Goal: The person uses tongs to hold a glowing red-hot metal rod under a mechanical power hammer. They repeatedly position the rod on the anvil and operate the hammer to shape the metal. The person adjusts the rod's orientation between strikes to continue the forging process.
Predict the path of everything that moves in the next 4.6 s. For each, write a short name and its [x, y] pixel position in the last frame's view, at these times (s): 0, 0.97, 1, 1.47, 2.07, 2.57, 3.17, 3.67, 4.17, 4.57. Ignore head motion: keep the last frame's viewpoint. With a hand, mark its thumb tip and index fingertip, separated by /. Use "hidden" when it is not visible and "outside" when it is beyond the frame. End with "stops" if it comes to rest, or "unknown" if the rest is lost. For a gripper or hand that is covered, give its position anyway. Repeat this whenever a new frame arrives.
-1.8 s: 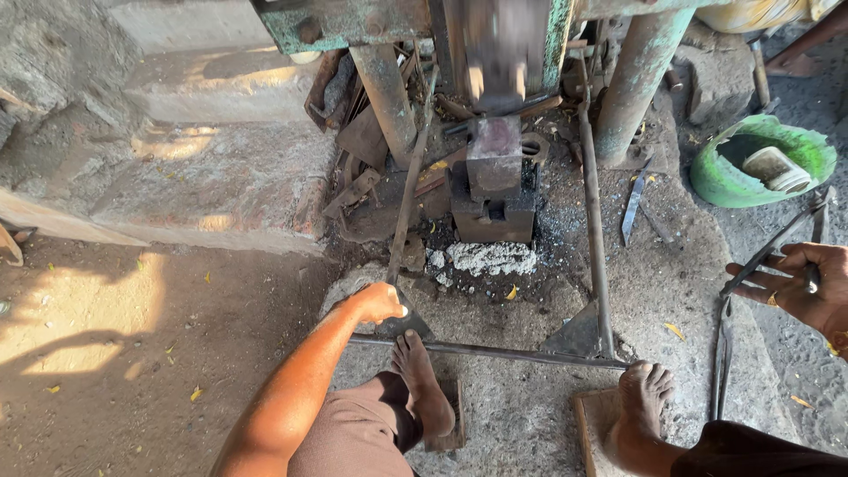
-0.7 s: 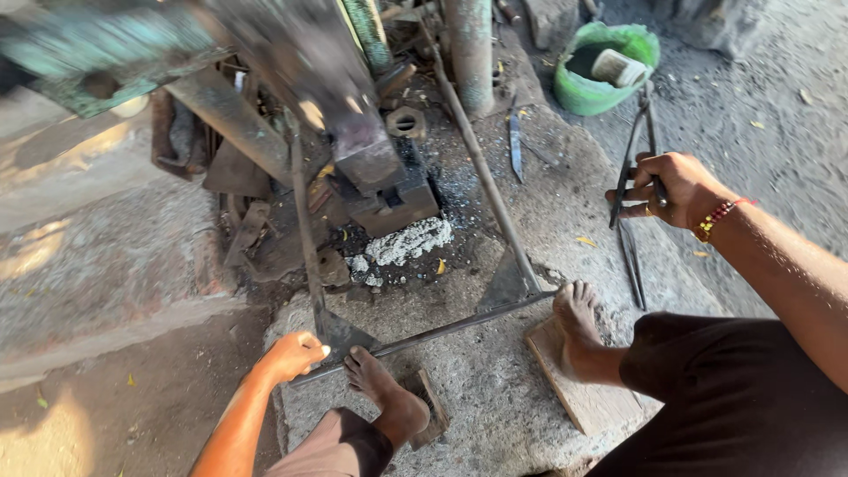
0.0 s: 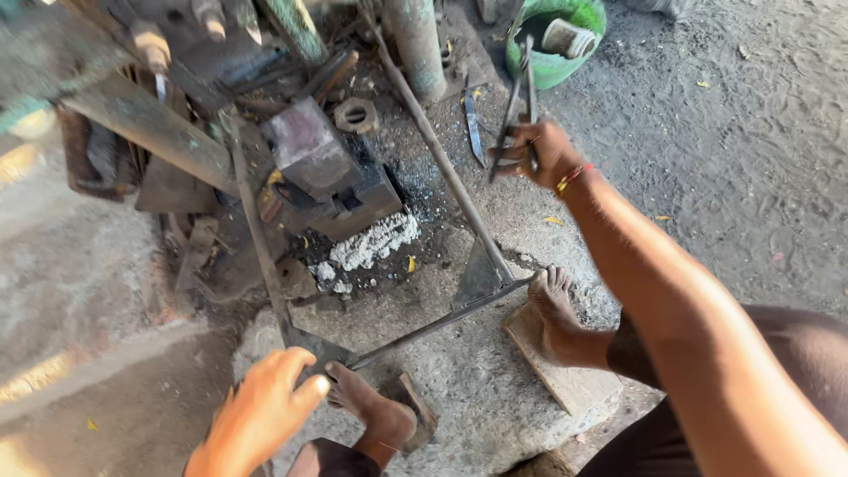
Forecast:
long blacksmith tongs: [521, 95] [502, 104] [501, 105] [499, 95] [505, 112] [426, 189] [388, 197] [369, 193] [394, 209] [397, 259]
metal blade with red-hot end: hidden [492, 99] [492, 99] [492, 99] [495, 80] [381, 115] [309, 148] [308, 146] [314, 144] [329, 182]
right hand: [516, 142]/[513, 128] [513, 148]/[511, 137] [513, 146]/[509, 134] [508, 128]/[504, 114] [514, 144]/[510, 134] [474, 237]/[444, 208] [439, 234]/[408, 208] [422, 229]/[401, 211] [431, 254]/[446, 253] [426, 322]/[432, 321]

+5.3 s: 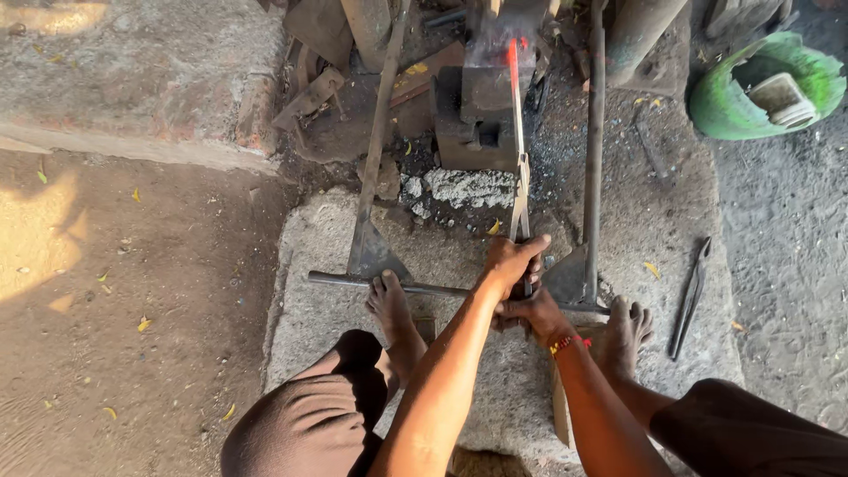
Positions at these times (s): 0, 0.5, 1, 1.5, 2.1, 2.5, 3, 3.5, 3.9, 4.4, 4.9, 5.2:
long blacksmith tongs: [522, 212] [519, 211] [520, 210] [521, 208] [519, 209] [521, 207] [524, 195] [529, 203] [521, 207] stops
left hand: [549, 238]/[535, 255] [546, 248]/[534, 266] [545, 248]/[540, 259] [547, 248]/[540, 259] [541, 250]/[539, 260] [540, 247]/[533, 257] [521, 242]/[507, 251] [524, 248]/[512, 258] [548, 246]/[542, 259] stops
right hand: [499, 304]/[501, 286] [490, 301]/[512, 271] [491, 303]/[504, 289] [492, 301]/[502, 294] [488, 304]/[499, 289] [485, 302]/[489, 286] [481, 267]/[468, 261] [479, 279]/[469, 279] [496, 303]/[505, 289] [491, 300]/[500, 288] [500, 302]/[509, 297] [499, 300]/[506, 294]

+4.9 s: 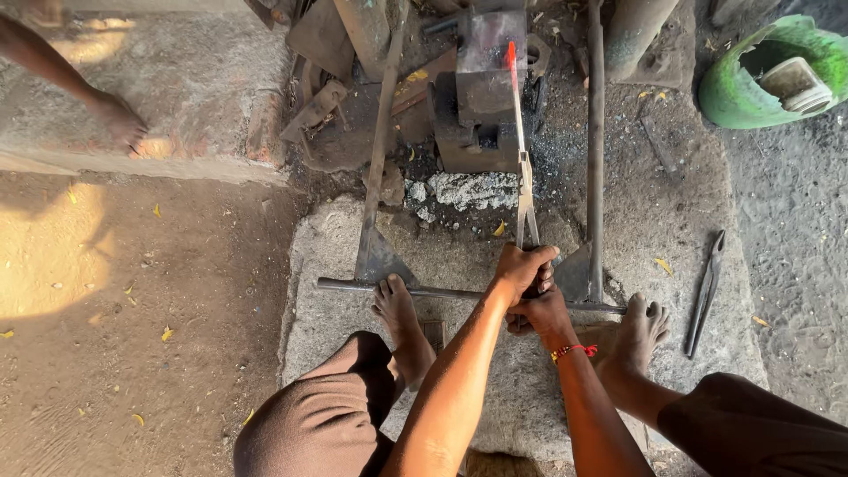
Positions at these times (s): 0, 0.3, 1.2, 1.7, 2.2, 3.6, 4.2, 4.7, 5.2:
long blacksmith tongs: [526, 212] [522, 209] [528, 190] [533, 201] [531, 209] [544, 206] [531, 188] [538, 199] [528, 207]
metal blade with red-hot end: [517, 99] [508, 96] [527, 90] [527, 102] [516, 100] [533, 105] [524, 89] [529, 99] [512, 98]
left hand: [555, 250]/[548, 264] [552, 248]/[543, 262] [527, 238]/[515, 247] [535, 251]/[521, 260] [561, 245]/[555, 258] [546, 241]/[536, 250] [531, 231]/[519, 239] [538, 240]/[524, 248] [560, 244]/[554, 258]
right hand: [505, 303]/[515, 298] [505, 301]/[511, 295] [487, 276]/[473, 270] [487, 290]/[475, 286] [511, 301]/[520, 289] [503, 290]/[488, 284] [494, 273]/[476, 265] [496, 284]/[480, 276] [511, 300]/[519, 287]

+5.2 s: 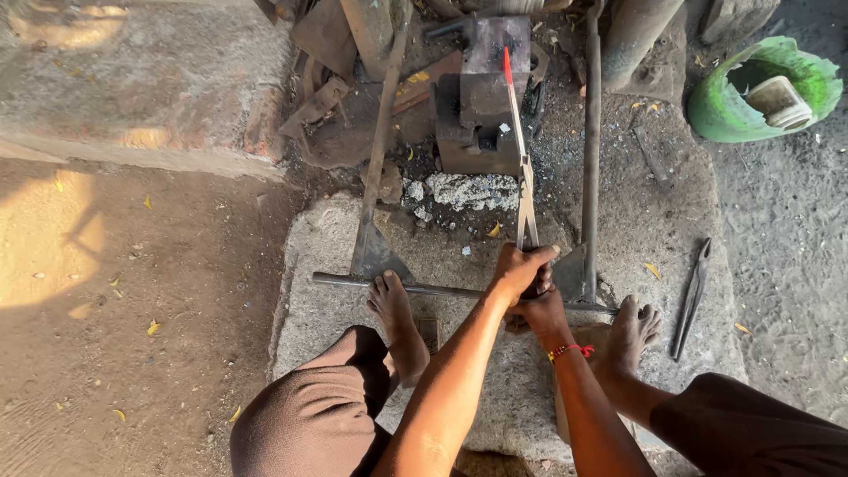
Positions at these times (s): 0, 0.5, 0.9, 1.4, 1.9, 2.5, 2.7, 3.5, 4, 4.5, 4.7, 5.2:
long blacksmith tongs: [526, 213] [524, 209] [523, 207] [505, 201] [503, 190] [505, 201] [504, 204] [531, 213] [526, 211] [525, 209] [525, 212] [537, 203]
metal blade with red-hot end: [514, 106] [515, 102] [514, 99] [490, 100] [489, 93] [491, 101] [489, 106] [520, 101] [517, 102] [515, 95] [515, 105] [531, 100]
left hand: [556, 250]/[550, 263] [549, 247]/[543, 258] [547, 244]/[543, 257] [545, 226]/[533, 242] [538, 204]/[526, 226] [538, 220]/[527, 240] [537, 224]/[526, 244] [550, 249]/[547, 266] [550, 247]/[546, 260] [552, 246]/[549, 256] [550, 248]/[547, 258] [534, 242]/[527, 252]
right hand: [506, 304]/[514, 291] [496, 296]/[506, 283] [495, 296]/[506, 286] [524, 293]/[538, 295] [548, 276]/[557, 269] [546, 290]/[557, 282] [543, 295]/[557, 289] [504, 305]/[507, 294] [503, 303]/[508, 296] [505, 301]/[513, 290] [502, 305]/[506, 299] [494, 287]/[480, 280]

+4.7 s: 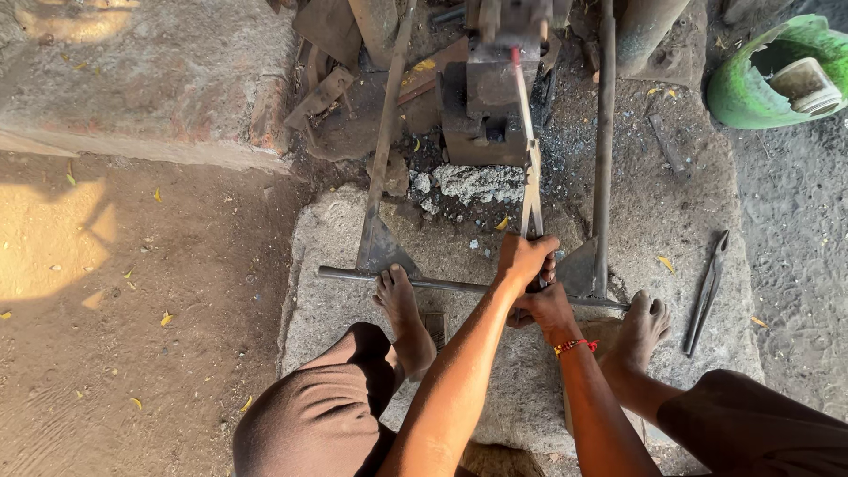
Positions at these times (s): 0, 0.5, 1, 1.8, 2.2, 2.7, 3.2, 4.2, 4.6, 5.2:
long blacksmith tongs: [531, 203] [545, 194] [542, 189] [548, 205] [538, 208] [548, 202] [544, 197] [546, 190] [552, 198] [548, 205]
metal blade with red-hot end: [522, 91] [539, 86] [536, 85] [539, 101] [525, 90] [540, 93] [532, 82] [543, 93] [548, 96] [535, 95]
left hand: [557, 240]/[554, 250] [541, 234]/[534, 244] [539, 231]/[530, 243] [551, 244]/[539, 257] [571, 244]/[560, 262] [568, 240]/[567, 253] [569, 234]/[565, 247] [549, 238]/[531, 246] [555, 244]/[533, 255] [580, 240]/[569, 260]
right hand: [508, 297]/[512, 291] [500, 279]/[485, 272] [499, 275]/[486, 270] [506, 291]/[493, 284] [519, 301]/[527, 284] [516, 297]/[520, 285] [516, 291]/[524, 279] [509, 276]/[493, 268] [509, 286]/[496, 276] [522, 301]/[528, 291]

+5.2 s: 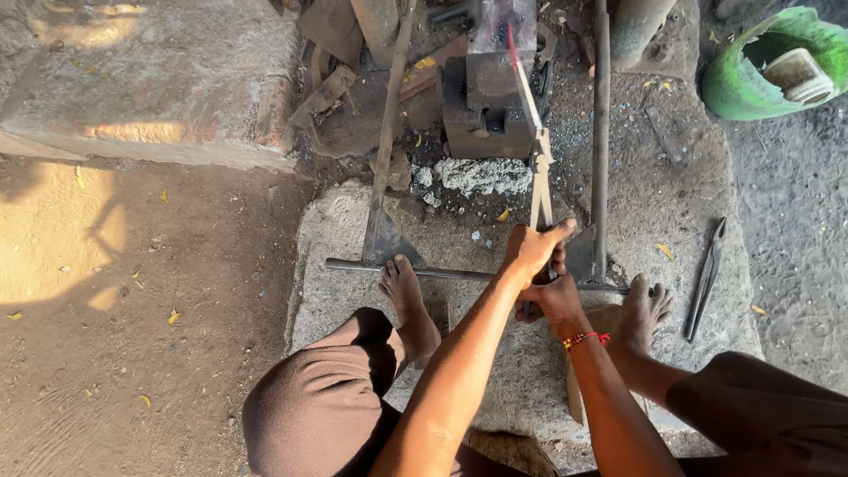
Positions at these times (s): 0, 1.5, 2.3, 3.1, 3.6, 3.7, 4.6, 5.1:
long blacksmith tongs: [541, 193] [536, 189] [545, 178] [549, 186] [558, 197] [562, 196] [542, 189] [541, 189]
metal blade with red-hot end: [525, 86] [525, 78] [530, 76] [533, 81] [540, 95] [544, 91] [528, 75] [530, 75]
left hand: [573, 226]/[563, 246] [562, 227]/[557, 239] [548, 216]/[535, 226] [551, 226]/[542, 233] [570, 232]/[558, 244] [573, 231]/[563, 244] [565, 227]/[561, 238] [566, 226]/[561, 239]
right hand: [518, 289]/[524, 279] [512, 286]/[522, 276] [512, 267]/[497, 266] [515, 274]/[506, 275] [525, 289]/[516, 292] [524, 290]/[517, 289] [514, 284]/[521, 273] [514, 284]/[525, 268]

